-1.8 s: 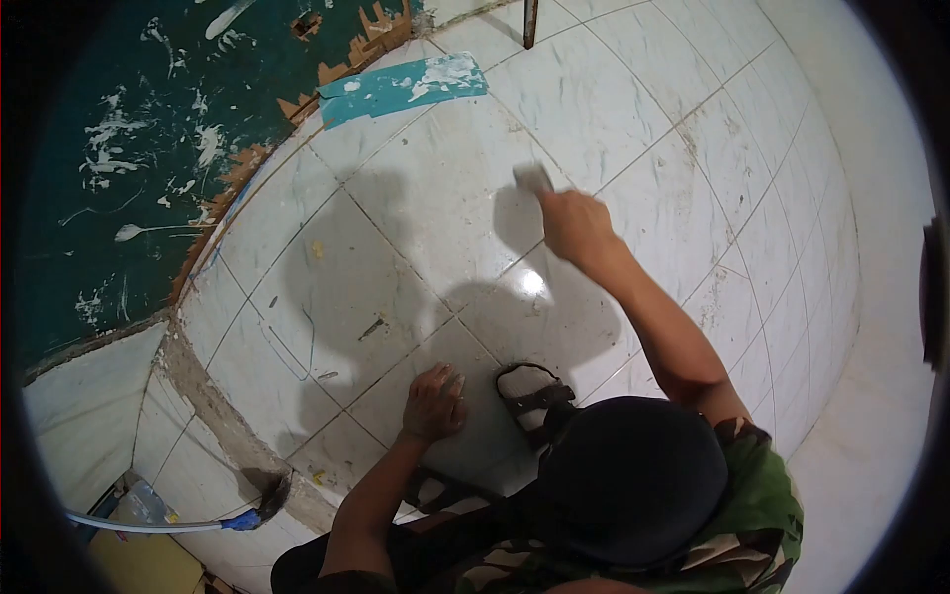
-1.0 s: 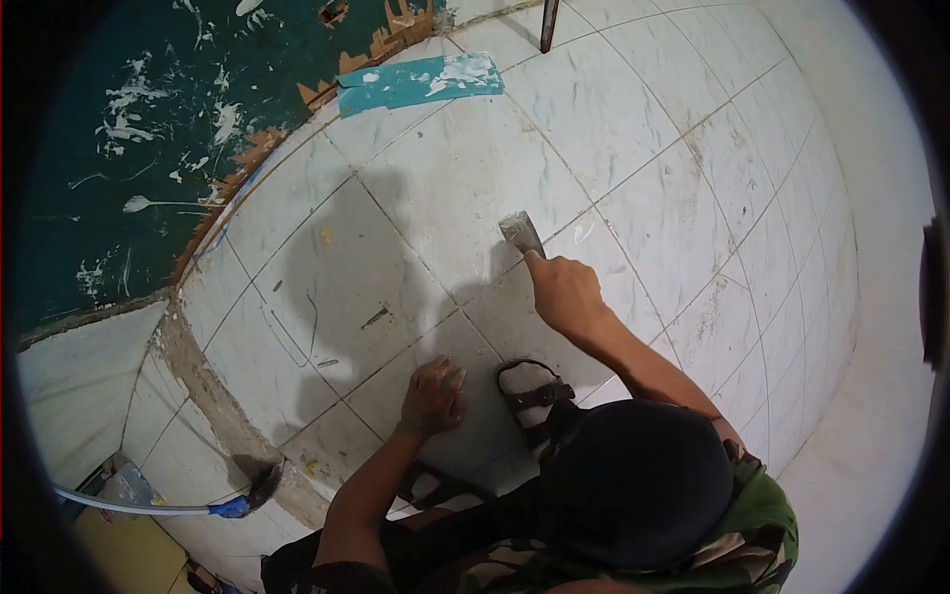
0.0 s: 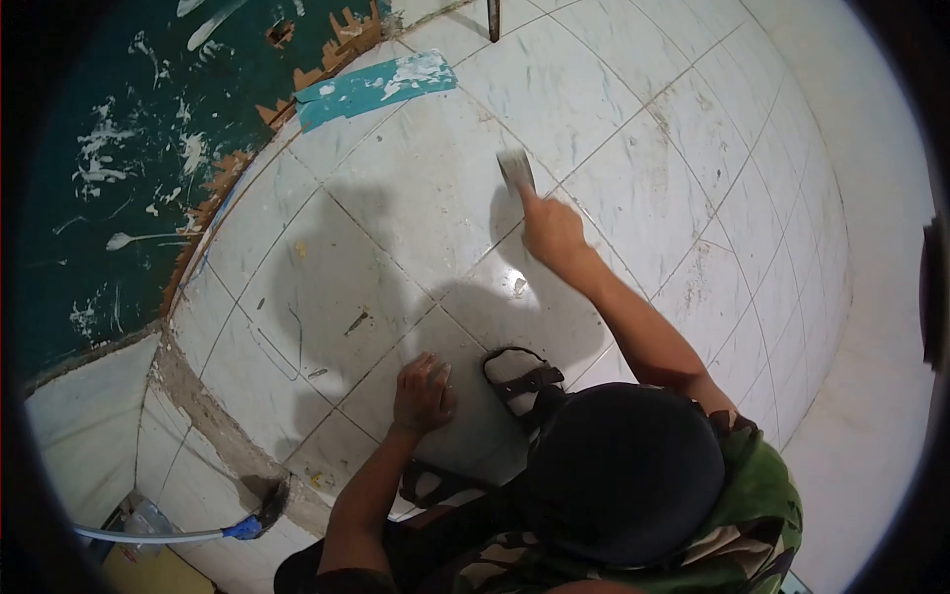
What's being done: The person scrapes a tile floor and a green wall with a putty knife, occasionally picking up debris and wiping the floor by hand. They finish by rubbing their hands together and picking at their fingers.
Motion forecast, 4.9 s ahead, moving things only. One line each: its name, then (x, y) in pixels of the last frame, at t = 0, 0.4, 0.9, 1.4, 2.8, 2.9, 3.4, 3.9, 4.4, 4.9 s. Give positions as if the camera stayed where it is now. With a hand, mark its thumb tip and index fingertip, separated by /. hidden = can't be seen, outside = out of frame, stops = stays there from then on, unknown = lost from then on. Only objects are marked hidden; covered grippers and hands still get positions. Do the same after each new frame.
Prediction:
metal putty knife: (520, 177) (548, 199) (567, 267) (564, 224) (575, 231) (575, 220) (576, 227) (580, 238) (578, 283) (549, 272)
right hand: (536, 214)/(529, 191) (562, 247)/(558, 216) (585, 312)/(578, 285) (586, 276)/(574, 246) (586, 268)/(586, 254) (585, 259)/(584, 244) (587, 259)/(586, 244) (595, 276)/(588, 245) (613, 314)/(588, 286) (595, 310)/(566, 284)

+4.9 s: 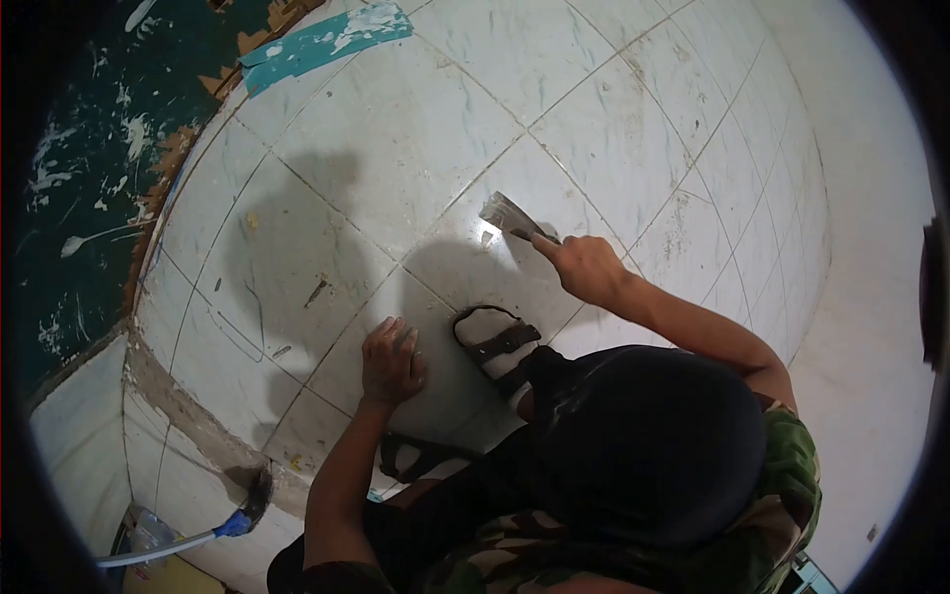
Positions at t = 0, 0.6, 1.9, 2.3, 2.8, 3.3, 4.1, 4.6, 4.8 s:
metal putty knife: (518, 223) (519, 250) (504, 242) (507, 248) (500, 247) (498, 236) (492, 221) (476, 226) (471, 214)
left hand: (416, 354)/(414, 330) (416, 355)/(412, 332) (488, 236)/(486, 219) (484, 238)/(485, 222) (480, 245)/(483, 224) (479, 235)/(481, 221) (472, 228)/(470, 207) (455, 231)/(450, 215) (447, 216)/(444, 199)
right hand: (570, 262)/(538, 236) (560, 287)/(538, 264) (505, 254)/(506, 258) (504, 259)/(503, 260) (496, 251)/(499, 259) (494, 244)/(497, 251) (489, 234)/(491, 240) (472, 235)/(472, 242) (467, 219)/(467, 224)

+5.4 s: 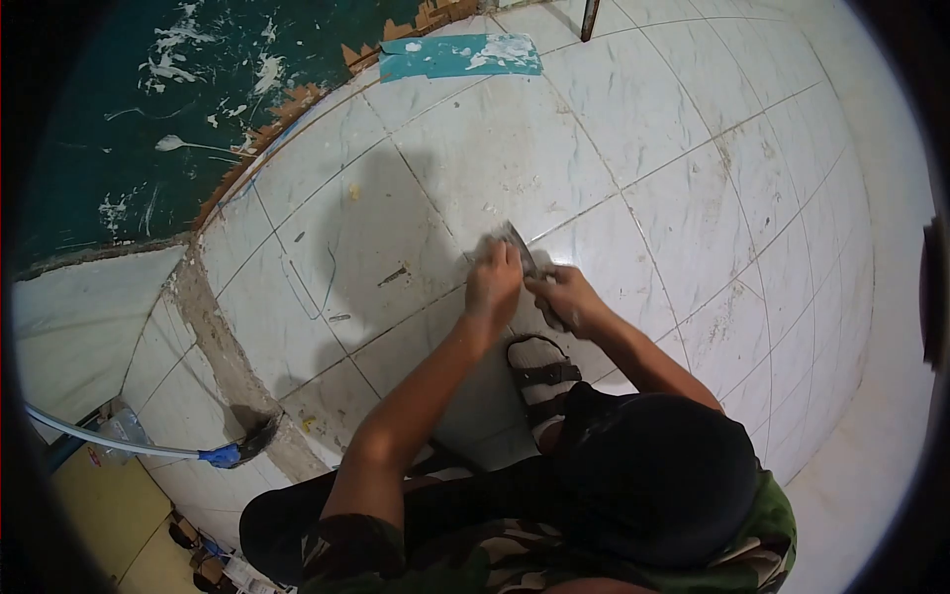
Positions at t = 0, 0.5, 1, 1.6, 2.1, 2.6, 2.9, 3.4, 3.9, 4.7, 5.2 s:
metal putty knife: (531, 272) (524, 309) (514, 302) (505, 280) (511, 303) (509, 300) (506, 309) (493, 313) (514, 311) (526, 275) (525, 277)
left hand: (508, 278)/(508, 261) (503, 311)/(504, 296) (497, 302)/(496, 290) (487, 289)/(488, 272) (491, 304)/(491, 293) (490, 298)/(490, 290) (485, 306)/(484, 300) (477, 309)/(475, 298) (498, 306)/(498, 296) (511, 275)/(514, 260) (501, 278)/(504, 263)
right hand: (528, 281)/(529, 288) (520, 322)/(521, 318) (510, 319)/(512, 321) (498, 300)/(500, 305) (507, 318)/(508, 315) (504, 311)/(508, 313) (504, 324)/(510, 321) (488, 330)/(493, 328) (508, 324)/(508, 328) (523, 289)/(520, 294) (519, 285)/(521, 292)

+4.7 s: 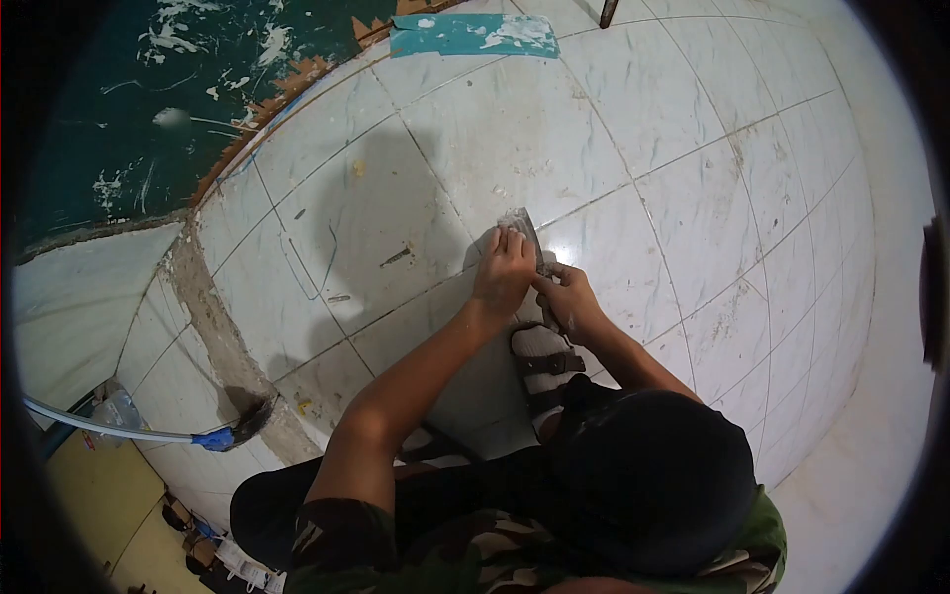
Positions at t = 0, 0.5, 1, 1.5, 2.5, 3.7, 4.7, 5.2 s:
metal putty knife: (536, 261) (534, 263) (503, 215) (475, 170) (559, 197) (603, 128) (556, 127) (499, 240)
left hand: (520, 260)/(524, 245) (509, 263)/(513, 248) (484, 216)/(481, 205) (464, 173)/(459, 155) (543, 189)/(544, 179) (583, 129)/(589, 113) (540, 127)/(538, 113) (488, 224)/(489, 208)
right hand: (533, 276)/(529, 281) (529, 272)/(530, 278) (497, 226)/(499, 234) (468, 175)/(471, 187) (556, 204)/(551, 211) (603, 130)/(597, 137) (550, 129)/(544, 134) (539, 79)/(558, 64)

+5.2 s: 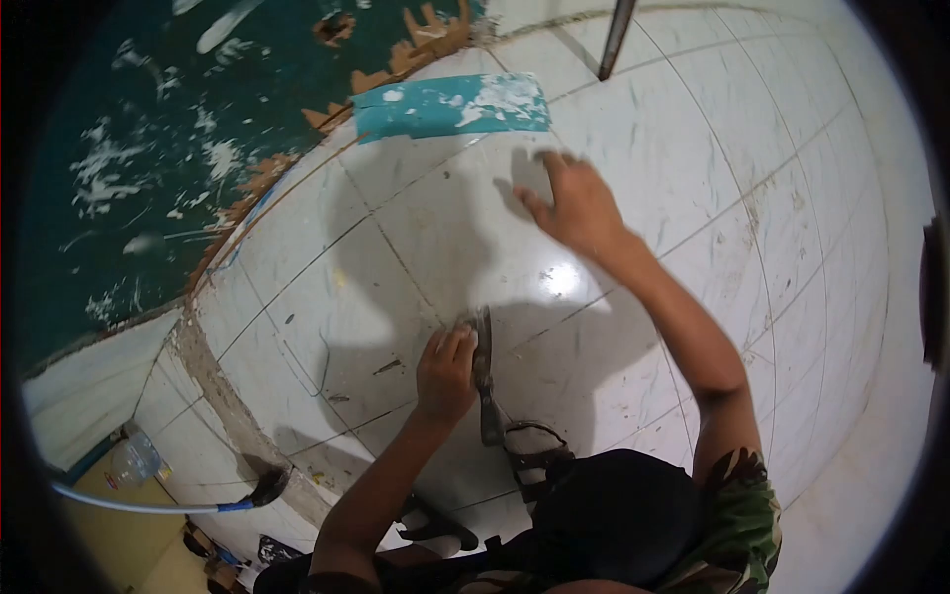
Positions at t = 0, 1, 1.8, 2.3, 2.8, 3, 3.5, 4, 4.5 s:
metal putty knife: (484, 371) (458, 447) (429, 461) (403, 485) (416, 488) (413, 485) (443, 441) (530, 357) (536, 355)
left hand: (472, 353)/(472, 336) (453, 436)/(453, 427) (434, 450)/(434, 435) (410, 469)/(408, 456) (421, 470)/(423, 461) (418, 467)/(420, 459) (442, 421)/(442, 409) (515, 340)/(517, 322) (528, 337)/(525, 320)
right hand: (520, 190)/(544, 161) (317, 357)/(329, 330) (365, 328)/(362, 266) (513, 175)/(559, 136) (463, 360)/(463, 301) (624, 270)/(668, 244) (460, 418)/(459, 370) (534, 379)/(533, 396) (533, 372)/(536, 396)

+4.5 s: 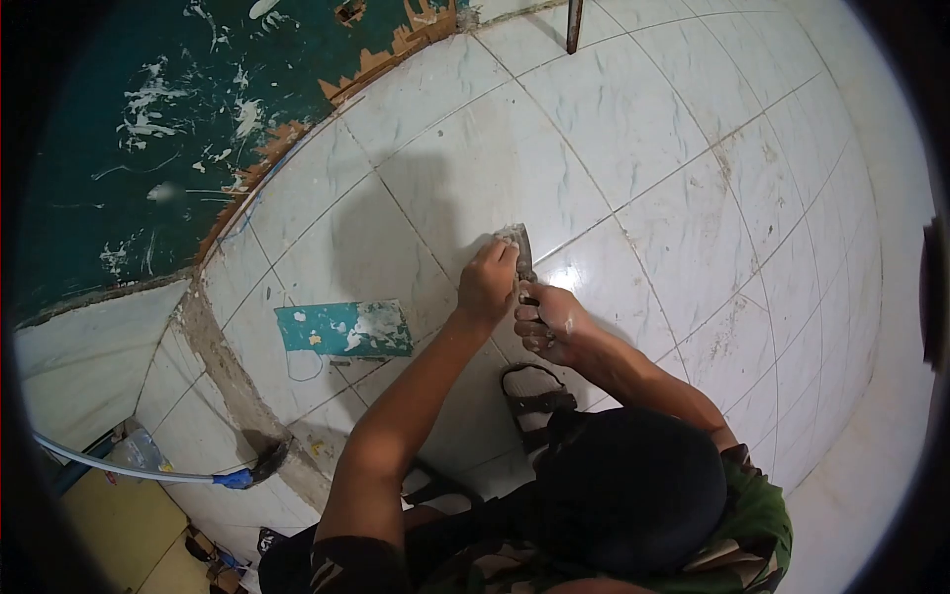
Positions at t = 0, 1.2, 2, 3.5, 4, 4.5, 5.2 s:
metal putty knife: (524, 269) (409, 402) (440, 305) (461, 280) (434, 256) (440, 271) (440, 275)
left hand: (517, 258)/(513, 244) (413, 382)/(416, 366) (430, 308)/(427, 287) (451, 282)/(445, 265) (432, 264)/(428, 246) (432, 272)/(429, 256) (432, 277)/(429, 260)
right hand: (521, 281)/(525, 300) (424, 280)/(423, 226) (446, 316)/(452, 335) (464, 302)/(477, 318) (435, 275)/(442, 291) (438, 292)/(444, 304) (437, 286)/(440, 300)

